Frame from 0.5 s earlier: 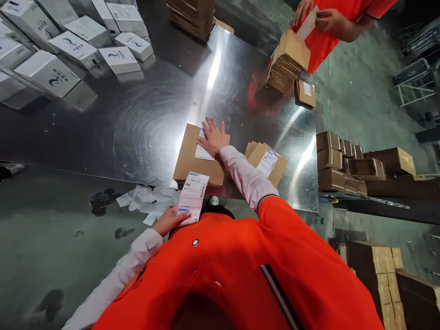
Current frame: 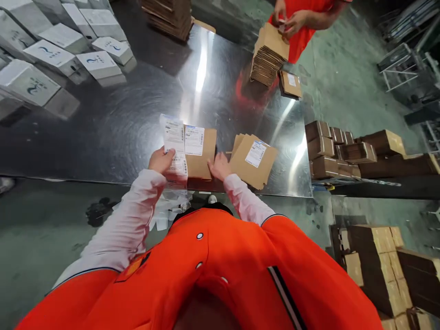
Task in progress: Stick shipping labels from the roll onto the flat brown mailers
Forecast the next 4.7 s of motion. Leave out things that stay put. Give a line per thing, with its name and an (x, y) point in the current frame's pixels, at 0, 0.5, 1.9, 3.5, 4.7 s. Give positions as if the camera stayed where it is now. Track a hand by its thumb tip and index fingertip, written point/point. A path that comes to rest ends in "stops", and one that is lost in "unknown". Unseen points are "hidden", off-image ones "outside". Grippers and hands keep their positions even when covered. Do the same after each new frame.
strip of white shipping labels: hidden hidden (187, 188) hidden (191, 165)
flat brown mailer: (195, 152) (254, 162) (252, 155) hidden hidden
flat brown mailer: hidden (193, 153) (193, 153) hidden (262, 166)
right hand: (207, 162)/(213, 155) (251, 164)/(257, 158) (188, 135)/(194, 120) unknown

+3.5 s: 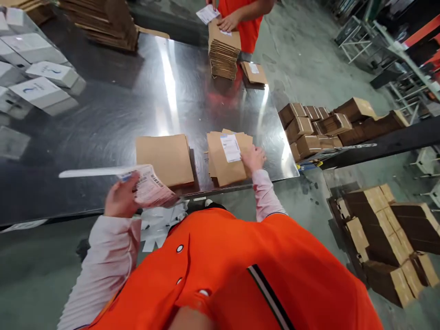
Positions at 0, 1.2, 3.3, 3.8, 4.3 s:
strip of white shipping labels: hidden (165, 172) (198, 155) (210, 150) hidden
flat brown mailer: (164, 160) (164, 160) (225, 153) (233, 144) (228, 137)

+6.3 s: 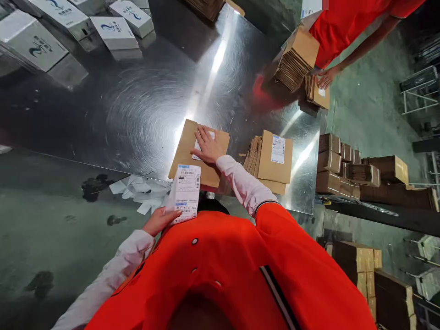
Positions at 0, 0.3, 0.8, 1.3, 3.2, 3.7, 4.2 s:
strip of white shipping labels: hidden (173, 153) (175, 162) (197, 187) hidden (177, 155) (190, 182)
flat brown mailer: (199, 154) (199, 154) (241, 150) (277, 165) (277, 165) hidden hidden
flat brown mailer: hidden hidden (210, 161) (210, 161) (204, 163) (272, 155) (286, 177)
right hand: (196, 142)/(200, 126) (198, 174)/(196, 162) (266, 162)/(263, 158) (192, 185)/(195, 166) (205, 176)/(206, 165) (284, 163)/(284, 158) (187, 183)/(189, 177)

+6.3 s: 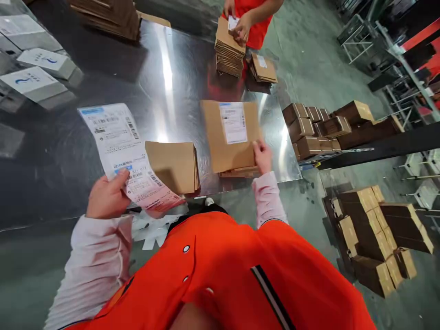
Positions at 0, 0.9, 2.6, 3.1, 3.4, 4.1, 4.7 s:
strip of white shipping labels: (127, 158) (166, 189) hidden (161, 185) (169, 185) (167, 184) (171, 180)
flat brown mailer: (232, 135) (242, 144) hidden hidden hidden hidden hidden
flat brown mailer: (170, 167) (170, 167) (243, 141) (247, 147) stops
left hand: (132, 169)/(136, 167) (159, 180)/(159, 189) unknown
right hand: (260, 139)/(259, 137) (166, 177)/(167, 178) (258, 145)/(261, 140) (165, 190)/(165, 186) (165, 173)/(166, 173) (164, 172)/(166, 173) (168, 146)/(171, 146)

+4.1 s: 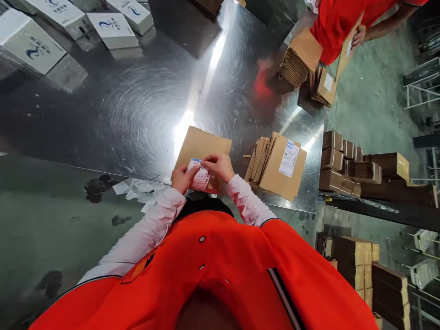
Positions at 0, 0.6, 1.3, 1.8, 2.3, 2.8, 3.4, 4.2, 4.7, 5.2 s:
strip of white shipping labels: (199, 175) (202, 171) (202, 173) (193, 173) (183, 173) (198, 163) (197, 182) (189, 196) (189, 156) (178, 158)
flat brown mailer: (203, 155) (203, 155) (203, 155) (203, 155) (204, 160) (289, 169) (289, 169) (289, 169) (289, 169) hidden
flat brown mailer: hidden hidden hidden hidden hidden (204, 158) (204, 158) (204, 158) (204, 160) (277, 152)
left hand: (200, 166)/(196, 171) (206, 182)/(204, 178) (206, 184)/(204, 181) unknown
right hand: (201, 163)/(201, 164) (210, 136)/(212, 137) (207, 139)/(210, 139) (191, 158)/(195, 141) (217, 171)/(224, 162) (259, 170)/(270, 158) (200, 171)/(200, 172) (211, 138)/(220, 129) (218, 173)/(223, 167) (302, 174)/(298, 167)

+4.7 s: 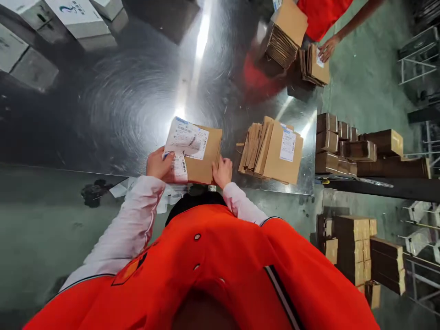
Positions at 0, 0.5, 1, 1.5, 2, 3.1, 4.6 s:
strip of white shipping labels: (179, 149) (165, 151) (190, 167) (190, 168) (193, 166) (176, 143) (194, 166)
flat brown mailer: (197, 153) (269, 137) (283, 154) (283, 154) (283, 154) hidden hidden
flat brown mailer: hidden (194, 150) (194, 150) (194, 150) (194, 150) (270, 138) (284, 155)
left hand: (173, 155)/(173, 154) (167, 152)/(164, 150) (191, 169)/(186, 164) (195, 168)/(190, 167) (193, 183)/(191, 182) (179, 154)/(175, 149) (195, 184)/(193, 183)
right hand: (211, 165)/(216, 158) (294, 155)/(291, 149) (188, 170)/(188, 167) (191, 152)/(193, 152) (200, 127)/(205, 123) (289, 156)/(290, 150) (201, 128)/(207, 121)

